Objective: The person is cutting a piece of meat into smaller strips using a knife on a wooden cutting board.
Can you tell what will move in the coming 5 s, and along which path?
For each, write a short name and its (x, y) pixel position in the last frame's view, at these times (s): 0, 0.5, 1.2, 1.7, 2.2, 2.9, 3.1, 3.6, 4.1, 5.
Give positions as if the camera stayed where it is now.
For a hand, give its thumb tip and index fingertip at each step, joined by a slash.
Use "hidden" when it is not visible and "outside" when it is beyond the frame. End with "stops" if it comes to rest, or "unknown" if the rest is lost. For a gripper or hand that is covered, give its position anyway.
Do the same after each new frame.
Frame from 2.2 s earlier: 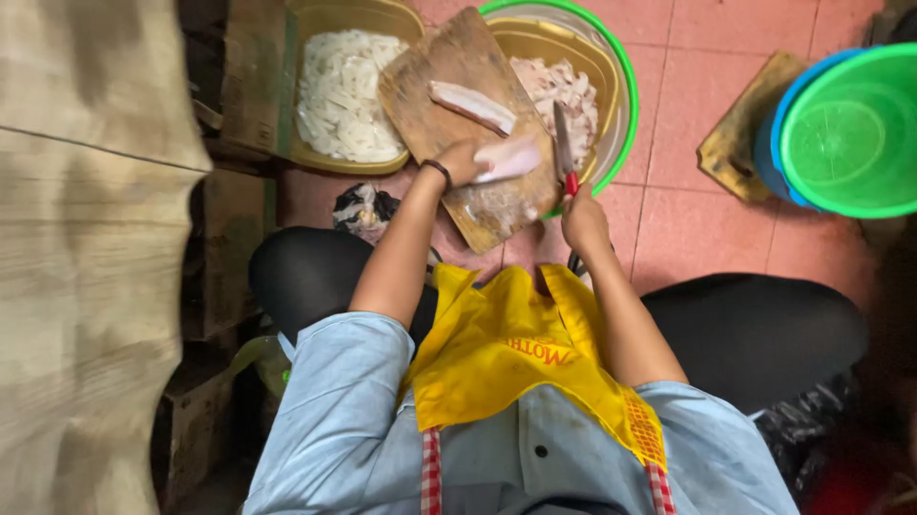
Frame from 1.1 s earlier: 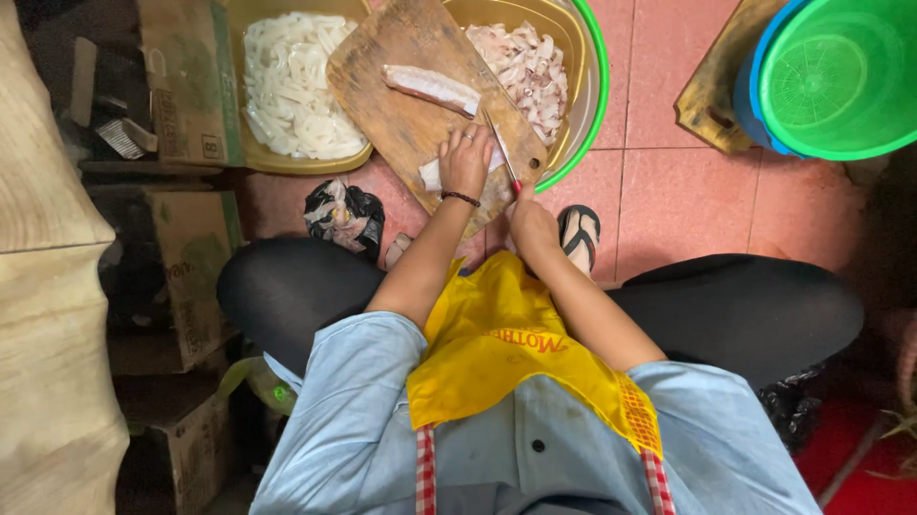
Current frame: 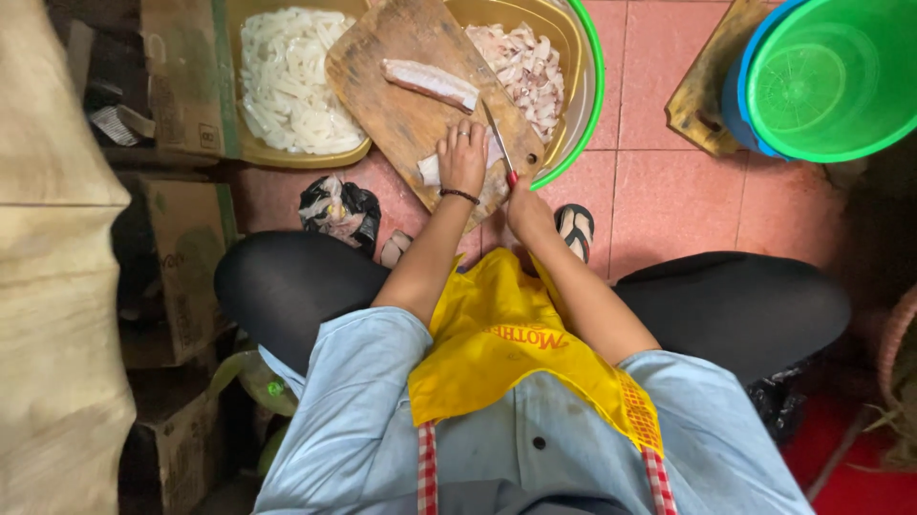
red-handled knife: (500, 143) (502, 143) (514, 169) (517, 175) (512, 167) (497, 143) (509, 167) (522, 132) (498, 151) (511, 179)
right hand: (519, 195)/(524, 190) (521, 193)/(528, 190) (534, 216)/(540, 211) (540, 225)/(545, 214) (532, 223)/(541, 210) (517, 197)/(525, 189) (525, 214)/(533, 208) (535, 181)/(540, 179) (524, 198)/(527, 190) (536, 229)/(540, 223)

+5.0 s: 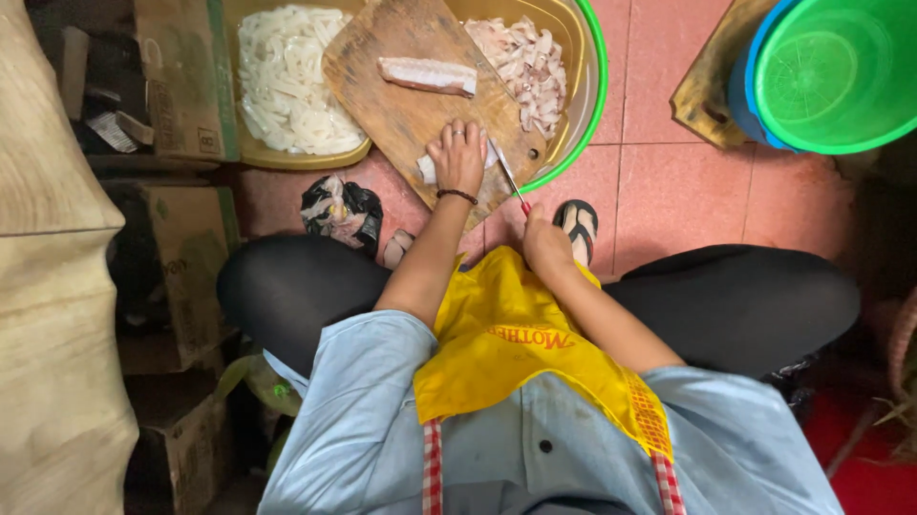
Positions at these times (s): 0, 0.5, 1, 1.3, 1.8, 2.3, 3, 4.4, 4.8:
red-handled knife: (509, 175) (503, 162) (506, 178) (492, 133) (519, 144) (484, 142) (496, 167) (497, 177) (501, 180)
right hand: (535, 225)/(539, 218) (527, 210)/(532, 205) (526, 223)/(529, 218) (521, 180)/(524, 174) (530, 194)/(538, 193) (509, 199)/(512, 187) (520, 214)/(524, 205) (525, 212)/(522, 220) (527, 228)/(531, 223)

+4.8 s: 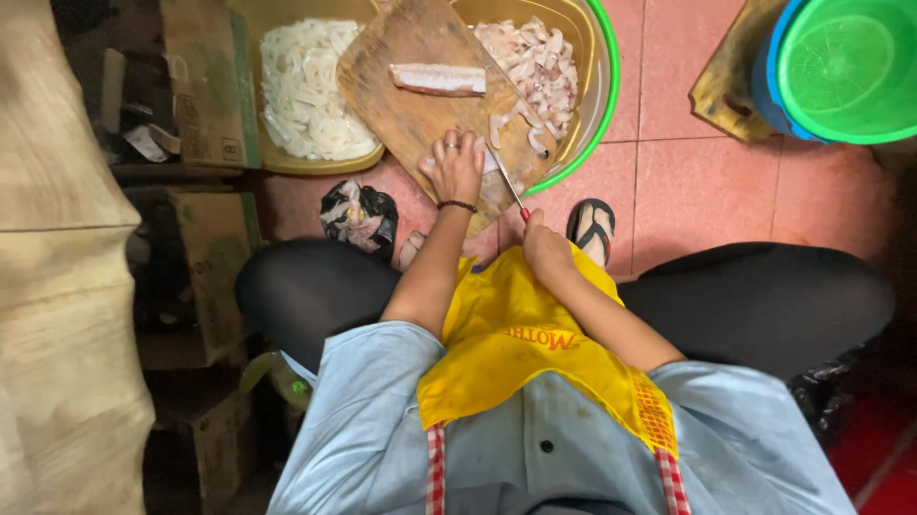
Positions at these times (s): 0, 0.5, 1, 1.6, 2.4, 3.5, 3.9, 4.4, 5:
red-handled knife: (507, 180) (498, 164) (482, 140) (503, 172) (492, 158) (498, 159) (496, 167) (499, 182) (512, 169)
right hand: (534, 228)/(539, 223) (526, 210)/(533, 204) (511, 190)/(515, 180) (527, 209)/(528, 214) (519, 207)/(526, 193) (522, 204)/(532, 189) (521, 212)/(532, 206) (522, 224)/(527, 222) (529, 212)/(536, 206)

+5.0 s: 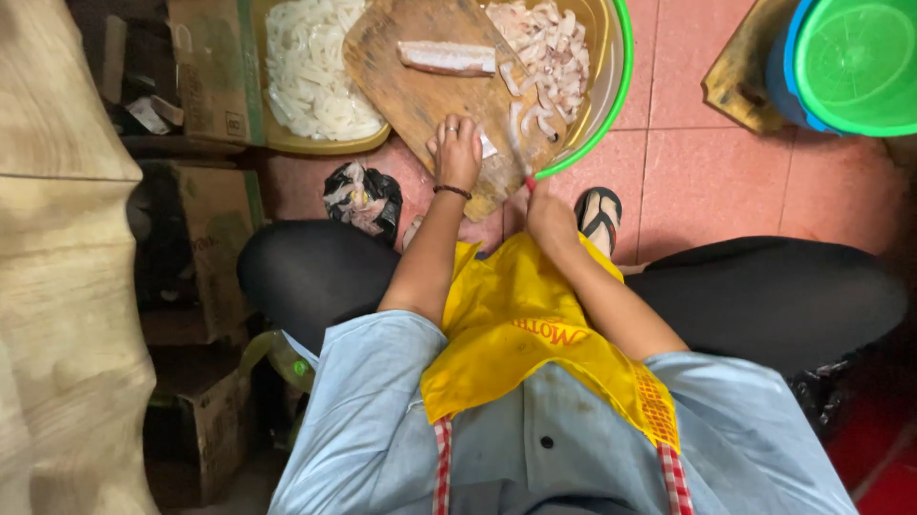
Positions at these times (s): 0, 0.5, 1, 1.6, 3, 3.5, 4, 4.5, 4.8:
red-handled knife: (519, 152) (486, 137) (478, 122) (499, 156) (505, 123) (515, 144) (514, 141) (510, 140) (500, 120)
flat pale piece of meat: (468, 146) (467, 149) (466, 148) (464, 140) (486, 133) stops
left hand: (477, 137)/(473, 125) (480, 135)/(473, 118) (481, 133)/(472, 119) (484, 148)/(471, 124) (498, 119)/(491, 105) (497, 123)/(493, 107) stops
right hand: (535, 196)/(542, 191) (513, 183)/(516, 177) (506, 166)/(509, 165) (517, 198)/(528, 189) (530, 168)/(533, 165) (523, 191)/(537, 191) (539, 189)/(546, 185) (533, 187)/(541, 178) (525, 164)/(528, 160)

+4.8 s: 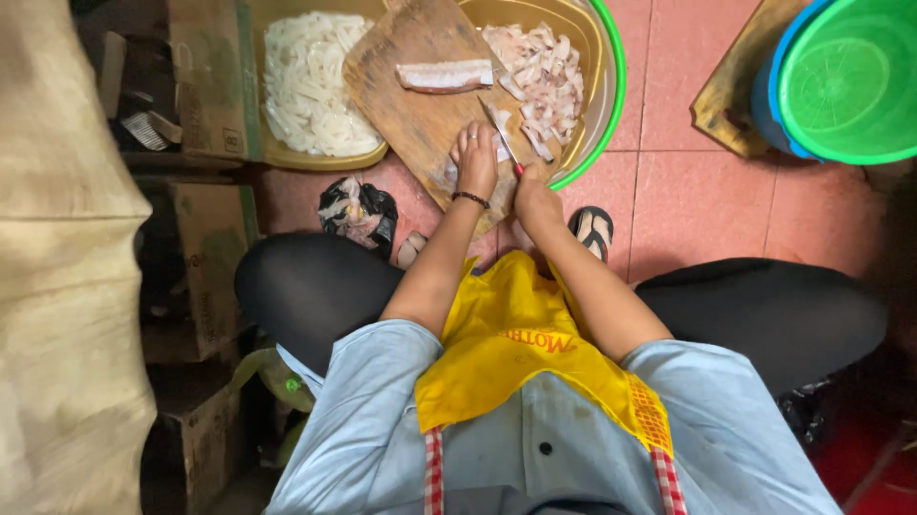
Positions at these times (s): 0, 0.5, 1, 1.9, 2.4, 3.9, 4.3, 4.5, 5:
red-handled knife: (503, 139) (523, 151) (498, 133) (525, 153) (516, 165) (492, 134) (502, 156) (501, 152) (513, 158)
right hand: (527, 181)/(530, 178) (547, 195)/(552, 192) (526, 178)/(529, 175) (549, 196)/(555, 193) (539, 207)/(551, 204) (522, 176)/(525, 175) (530, 201)/(532, 202) (527, 185)/(527, 190) (542, 203)/(547, 198)

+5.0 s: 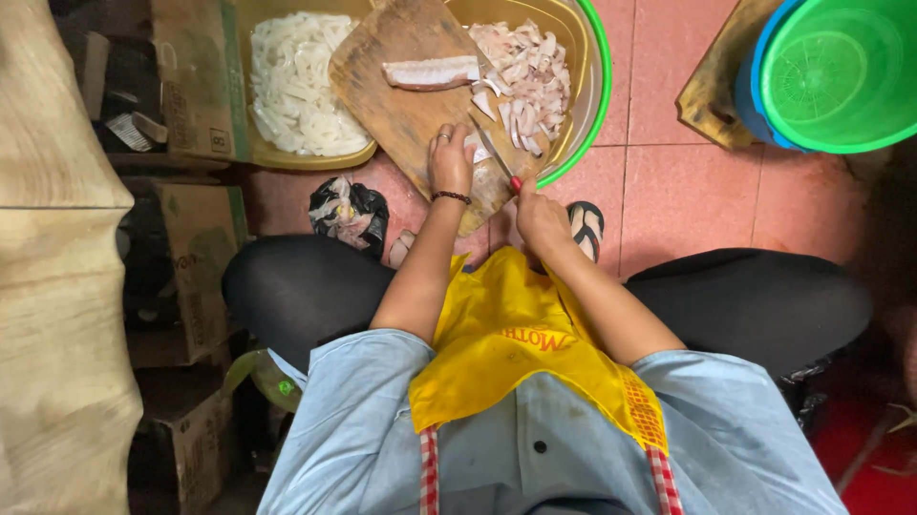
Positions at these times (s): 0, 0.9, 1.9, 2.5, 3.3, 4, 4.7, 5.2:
red-handled knife: (496, 153) (486, 153) (474, 135) (498, 137) (486, 161) (495, 176) (482, 144) (470, 130)
right hand: (526, 198)/(531, 192) (511, 197)/(516, 193) (502, 177)/(506, 173) (521, 188)/(525, 184) (515, 206)/(524, 188) (517, 217)/(520, 214) (507, 190)/(516, 185) (494, 171)/(501, 167)

